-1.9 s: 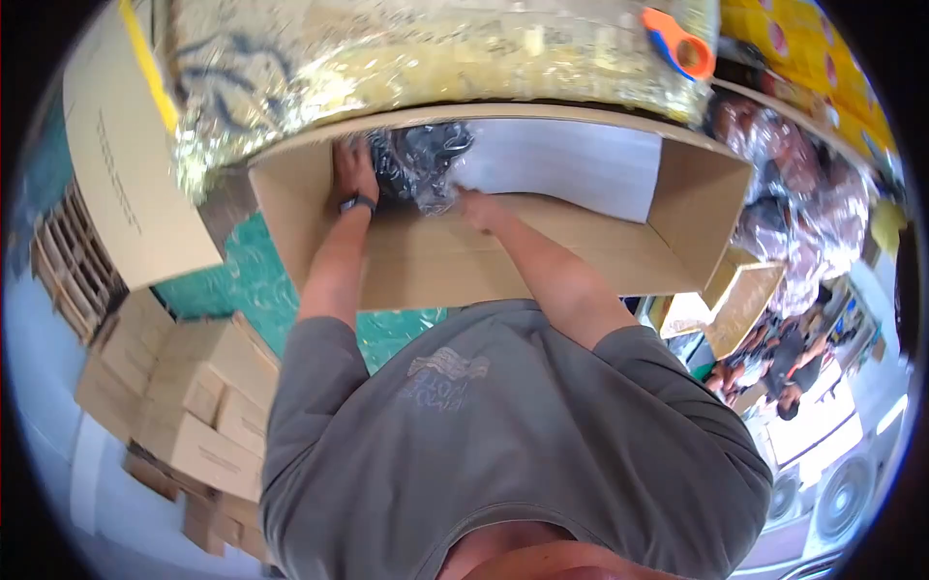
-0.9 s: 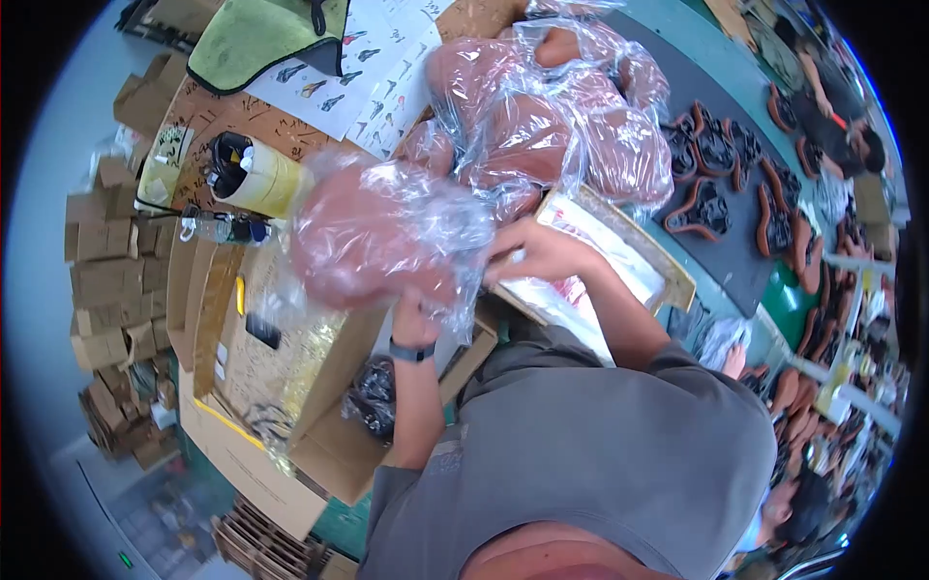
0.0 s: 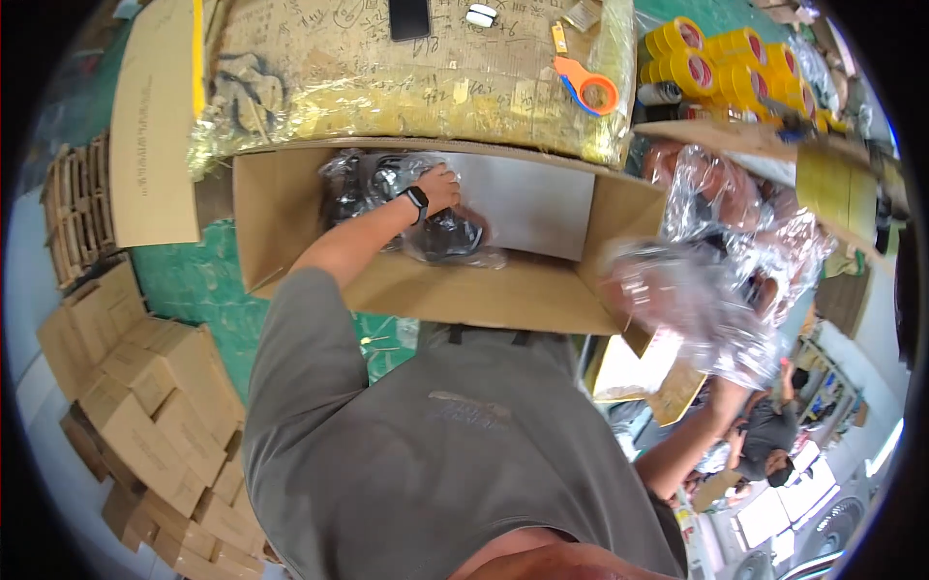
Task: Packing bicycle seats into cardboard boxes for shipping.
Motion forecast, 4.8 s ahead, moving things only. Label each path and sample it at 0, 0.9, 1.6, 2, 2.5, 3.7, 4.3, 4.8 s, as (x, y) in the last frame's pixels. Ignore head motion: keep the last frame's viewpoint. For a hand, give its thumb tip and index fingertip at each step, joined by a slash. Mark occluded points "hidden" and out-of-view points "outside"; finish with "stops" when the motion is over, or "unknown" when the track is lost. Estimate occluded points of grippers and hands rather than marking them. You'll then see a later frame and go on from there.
bagged brown bicycle seat: (447, 229) (465, 200) stops
bagged brown bicycle seat: (682, 302) (516, 199) stops
bagged brown bicycle seat: (710, 286) (724, 300) (725, 302) (391, 214) (483, 260) (292, 291) (372, 165) (343, 173)
bagged brown bicycle seat: hidden (769, 362) (771, 345) (564, 254) (570, 215) stops
bagged brown bicycle seat: hidden hidden hidden hidden hidden (663, 266) (439, 209) (422, 216)
left hand: (449, 198)/(451, 198) (597, 287)/(608, 262) (698, 315)/(713, 281) (409, 268)/(353, 238) (416, 297)/(394, 231) (349, 340)/(339, 313) (393, 206)/(375, 190) (353, 213)/(314, 195)
right hand: (725, 338)/(746, 316) (721, 306)/(739, 295) (772, 365)/(783, 371) (597, 254)/(603, 222) (559, 228)/(547, 209) (691, 223)/(694, 203) (425, 175)/(452, 165) (691, 203)/(718, 202)

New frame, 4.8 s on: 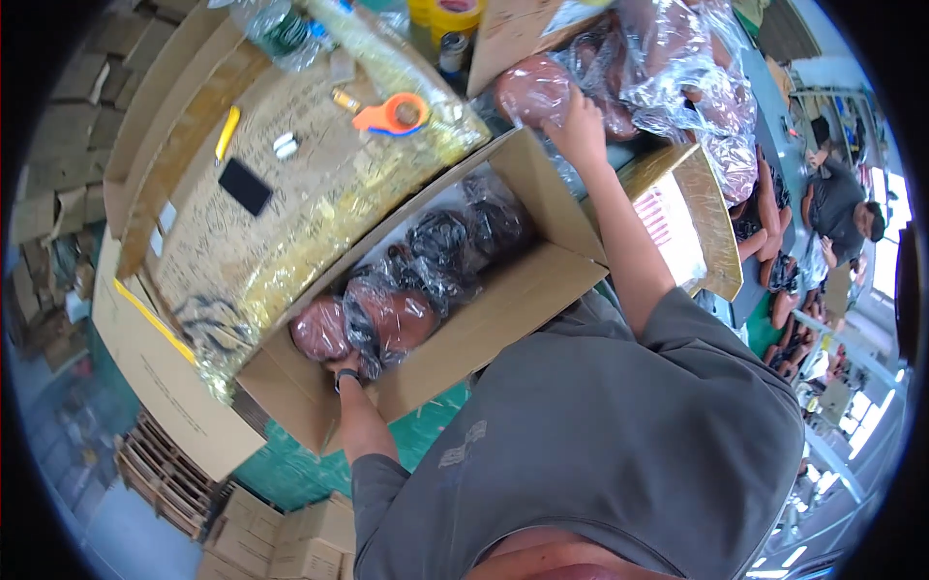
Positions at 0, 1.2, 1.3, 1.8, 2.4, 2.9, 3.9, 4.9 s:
bagged brown bicycle seat: (534, 91) (417, 283) (411, 274) (381, 275) (402, 263) stops
bagged brown bicycle seat: hidden (663, 82) (543, 188) (452, 270) (471, 256) stops
bagged brown bicycle seat: hidden hidden hidden (577, 89) (604, 85) (642, 102) (675, 148) (494, 188)
left hand: (356, 349)/(320, 359) (429, 324)/(422, 313) (432, 298)/(425, 293) (422, 286)/(404, 293) (447, 283)/(408, 275) (508, 274)/(486, 253) (475, 333)/(465, 310) (453, 373)/(430, 352)
right hand: (549, 111)/(567, 85) (656, 142)/(649, 121) (590, 229)/(569, 191) (433, 255)/(431, 255) (603, 51)/(630, 39) (662, 106)/(687, 78) (737, 175)/(747, 157) (501, 226)/(526, 201)

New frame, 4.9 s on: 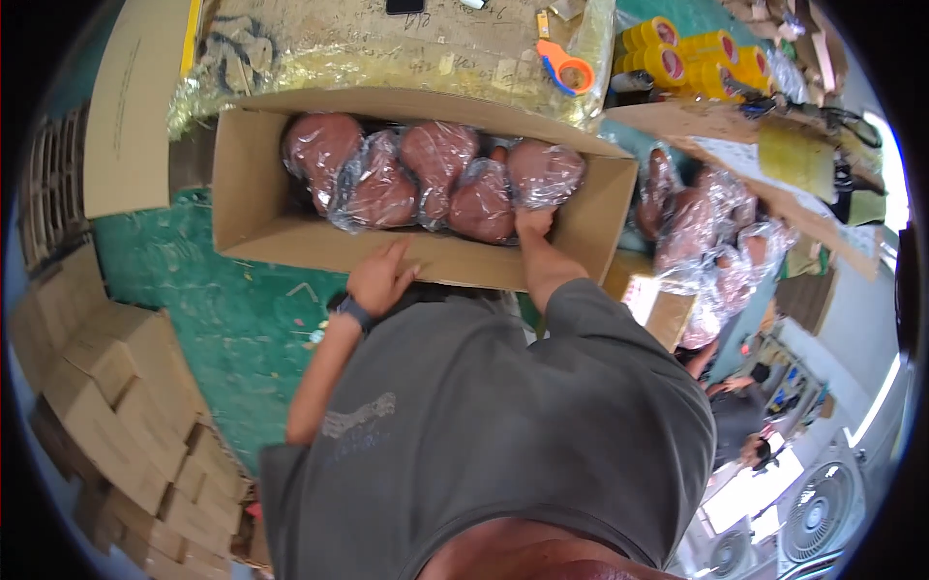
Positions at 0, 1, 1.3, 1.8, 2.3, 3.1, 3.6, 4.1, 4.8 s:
white foam sheet: hidden (419, 552) (419, 552) (415, 554) (571, 395) (445, 188) stops
bagged brown bicycle seat: (543, 174) (552, 194) (552, 194) (552, 194) (552, 194) hidden hidden hidden hidden
bagged brown bicycle seat: hidden hidden hidden hidden hidden (709, 219) (624, 234) (273, 214) (303, 175)
bagged brown bicycle seat: hidden hidden hidden hidden hidden (710, 324) (706, 319) (711, 333) (362, 159)
left hand: (418, 275)/(412, 243) (384, 357)/(403, 337) (419, 395)/(442, 393) (446, 430)/(463, 434) (504, 325)/(518, 289) (578, 217)/(568, 173) (620, 281)/(607, 247) (264, 237)/(269, 212) (299, 158)/(312, 135)
right hand: (520, 203)/(552, 203) (494, 210)/(518, 184) (466, 449)/(470, 441) (400, 527)/(399, 527) (539, 365)/(534, 338) (680, 236)/(708, 242) (699, 282)/(702, 280) (712, 375)/(720, 366) (379, 221)/(394, 184)

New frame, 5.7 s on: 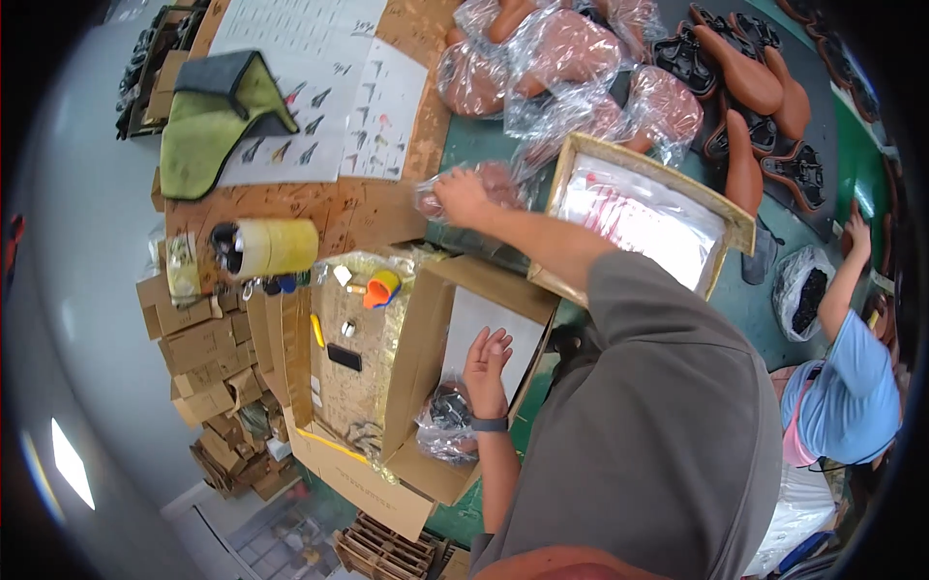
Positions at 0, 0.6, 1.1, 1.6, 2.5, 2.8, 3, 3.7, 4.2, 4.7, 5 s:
long cardboard box: (464, 377) (464, 377) (464, 377) (464, 377) (464, 377) (464, 377) (464, 377) (464, 377) (500, 378) (452, 386) (460, 382)
bagged brown bicycle seat: (472, 193) (409, 332) (455, 382) (486, 386) (477, 388) stops
bagged brown bicycle seat: (662, 112) (663, 107) (667, 103) (494, 325) (465, 337) stops
bagged brown bicycle seat: (569, 52) (569, 52) hidden hidden (565, 57) (473, 210) (482, 347) (449, 375) (449, 375) (449, 375) hidden
left hand: (499, 344)/(488, 325) (431, 375)/(458, 328) (470, 409)/(449, 391) (462, 365)/(464, 351) (495, 411)/(466, 404) (506, 403)/(484, 394) (498, 400)/(480, 389) (418, 495)/(424, 495) (450, 427)/(434, 447) (466, 472)/(442, 451) (457, 427)/(430, 435)
right hand: (455, 207)/(449, 192) (646, 122)/(634, 101) (735, 180)/(731, 149) (534, 361)/(539, 336) (542, 72)/(537, 55) (519, 188)/(498, 140) (464, 339)/(431, 327) (448, 264)/(454, 237) unknown

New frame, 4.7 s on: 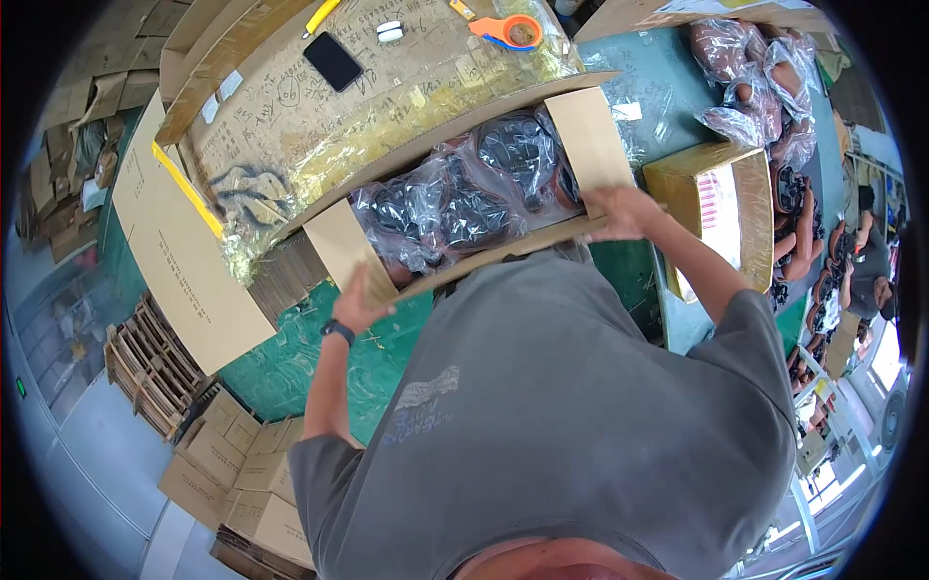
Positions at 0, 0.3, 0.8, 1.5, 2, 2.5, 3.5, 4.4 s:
long cardboard box: (472, 188) (467, 191) (462, 201) (486, 188) (493, 222) (511, 251) (474, 201) (480, 243)
orange and blue tape dispenser: (508, 32) (508, 32) (508, 32) (508, 32) (520, 28) (469, 173) (508, 286) (594, 295)
left hand: (395, 310)/(364, 265) (399, 242)/(353, 234) (449, 231)/(402, 220) (439, 216)/(413, 153) (463, 240)/(436, 174) (487, 284)/(461, 227) (447, 210)/(428, 169) (502, 249)/(505, 236)
right hand: (588, 232)/(584, 183) (553, 143)/(568, 110) (454, 161)/(441, 125) (473, 204)/(469, 171) (536, 63)/(541, 59) (450, 158)/(462, 152) (500, 275)/(508, 272) (590, 318)/(605, 282)

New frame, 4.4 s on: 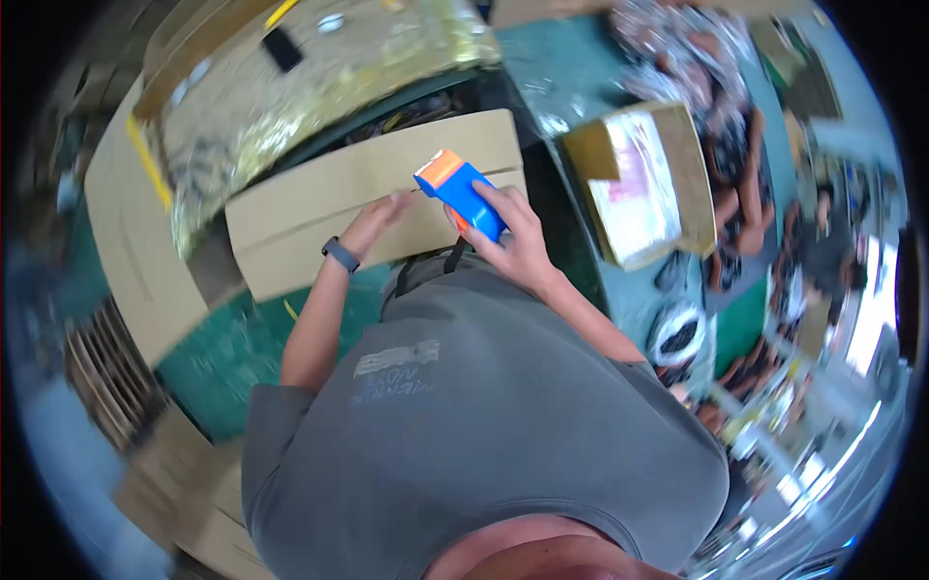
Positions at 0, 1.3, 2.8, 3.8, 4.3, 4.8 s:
long cardboard box: (377, 200) (365, 210) (435, 176) (370, 201) (355, 208) (373, 226)
orange and blue tape dispenser: (463, 196) (289, 237) (505, 199) (382, 165) (356, 66) (356, 66)
left hand: (395, 200)/(405, 197) (243, 235)/(245, 248) (452, 198)/(431, 162) (321, 226)/(293, 220) (225, 247)/(229, 268) (219, 252)/(225, 271)
right hand: (470, 232)/(476, 186) (303, 249)/(291, 238) (508, 193)/(509, 191) (397, 138)/(393, 138) (478, 142)/(507, 133) (483, 203)/(474, 221)

